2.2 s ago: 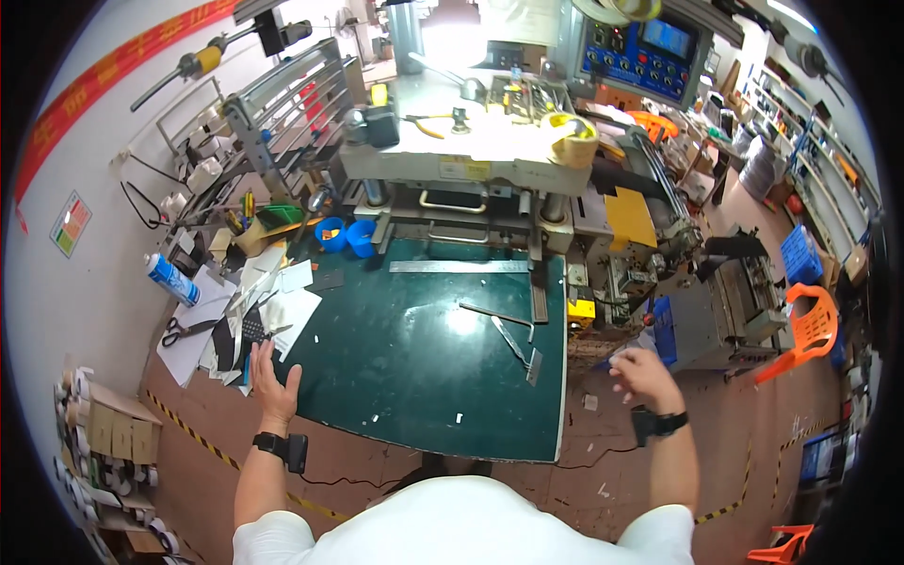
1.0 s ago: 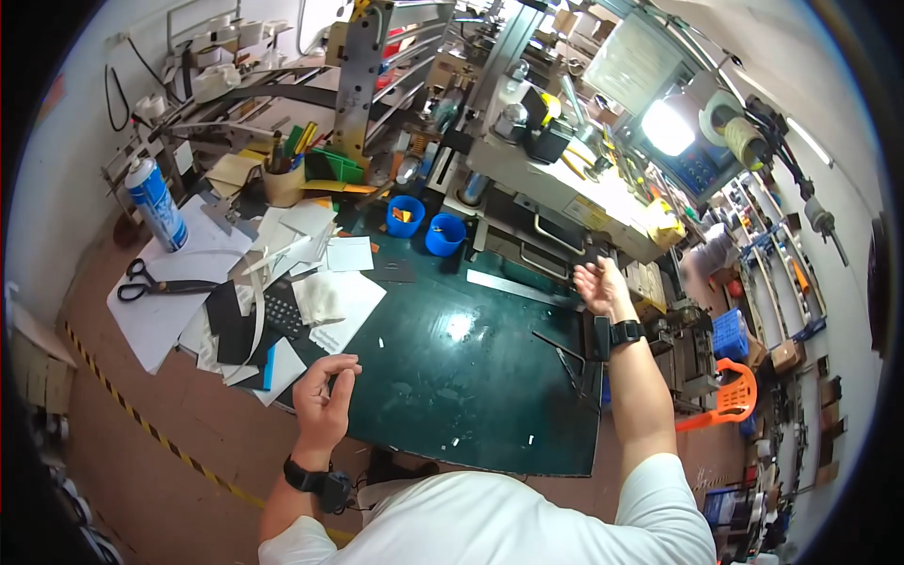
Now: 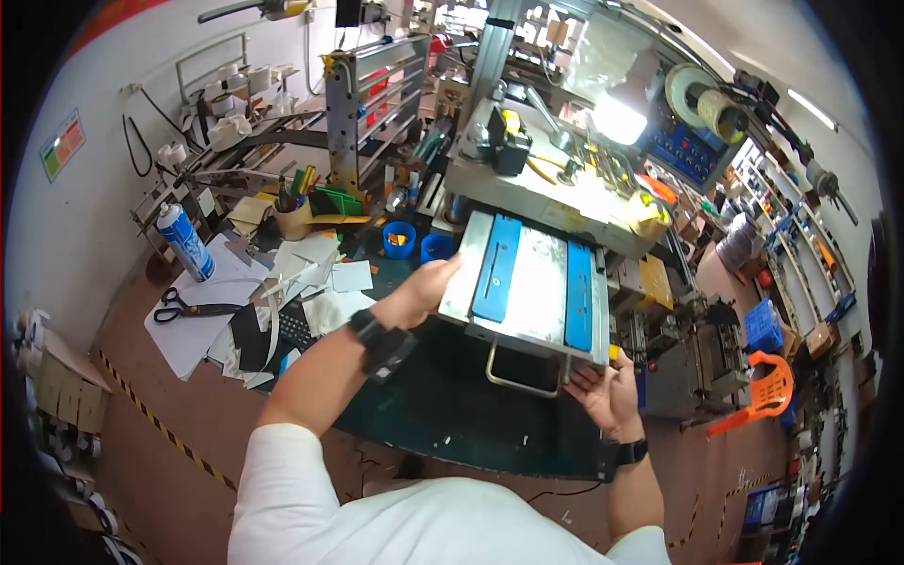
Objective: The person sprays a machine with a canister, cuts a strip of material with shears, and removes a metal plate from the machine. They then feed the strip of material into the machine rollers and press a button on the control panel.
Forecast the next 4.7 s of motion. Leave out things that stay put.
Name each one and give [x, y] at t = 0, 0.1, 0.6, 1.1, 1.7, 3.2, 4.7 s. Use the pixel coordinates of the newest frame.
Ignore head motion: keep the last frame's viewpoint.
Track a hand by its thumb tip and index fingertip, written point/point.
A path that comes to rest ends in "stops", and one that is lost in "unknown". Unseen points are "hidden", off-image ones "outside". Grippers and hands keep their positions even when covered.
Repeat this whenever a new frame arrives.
metal die plate with handle and blue rails: [534, 287] [541, 290] [546, 308] [549, 448] [557, 428] [442, 407] [524, 399]
left hand: [463, 258]/[474, 273] [482, 258]/[475, 272] [478, 290]/[467, 303] [465, 464]/[464, 466] [494, 484]/[515, 478] [354, 456]/[384, 449] [490, 494]/[484, 490]
right hand: [614, 349]/[582, 351] [618, 332]/[590, 334] [599, 366]/[596, 358] [618, 515]/[615, 493] outside/[562, 547] [492, 513]/[509, 516] [659, 518]/[654, 520]

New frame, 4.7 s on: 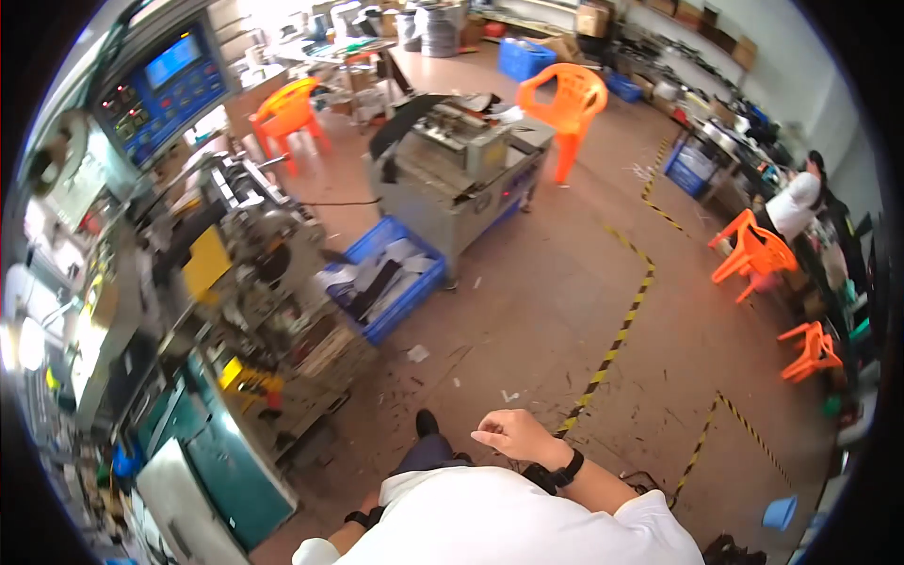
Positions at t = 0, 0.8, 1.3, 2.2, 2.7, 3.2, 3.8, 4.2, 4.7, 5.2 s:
long black material strip: [346, 266] [346, 266] [346, 266] [346, 266] [346, 266] [346, 266] [346, 266] [346, 266] [315, 263] [339, 198]
left hand: [389, 487]/[389, 484] [383, 292]/[376, 304] [485, 275]/[476, 281] [570, 181]/[562, 188] [555, 259]/[547, 272] [574, 300]/[570, 315] [553, 372]/[563, 375] [560, 425]/[570, 428] [540, 405]/[551, 407] [429, 361]/[437, 367]
right hand: [481, 432]/[487, 429] [537, 305]/[540, 310] [598, 255]/[599, 265] [659, 218]/[659, 227] [648, 204]/[649, 208] [600, 197]/[599, 199] [514, 233]/[505, 234] [361, 263]/[357, 263] [322, 264]/[317, 261] [395, 182]/[391, 187]

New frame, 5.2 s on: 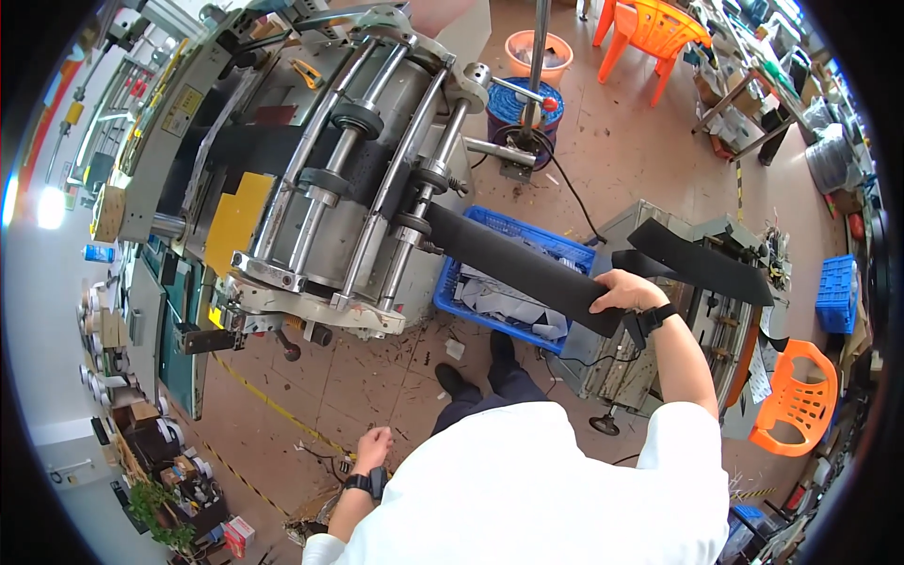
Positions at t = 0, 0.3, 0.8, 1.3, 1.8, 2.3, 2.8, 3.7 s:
long black material strip: [511, 263] [498, 262] [424, 208] [447, 234] [262, 150] stops
small metal shears: hidden hidden hidden hidden [179, 336] [179, 336] [136, 350] [298, 110]
left hand: [388, 430]/[390, 434] [386, 436]/[389, 438] [388, 472]/[385, 473] [409, 463]/[409, 465] [326, 409]/[335, 418] [187, 349]/[182, 349] [141, 380]/[143, 376] [256, 198]/[248, 176]
right hand: [595, 311]/[593, 297] [573, 307]/[575, 295] [423, 224]/[429, 198] [447, 208]/[441, 200] [507, 226]/[505, 225] [494, 237]/[495, 231] [448, 98]/[440, 79] [300, 110]/[299, 102]

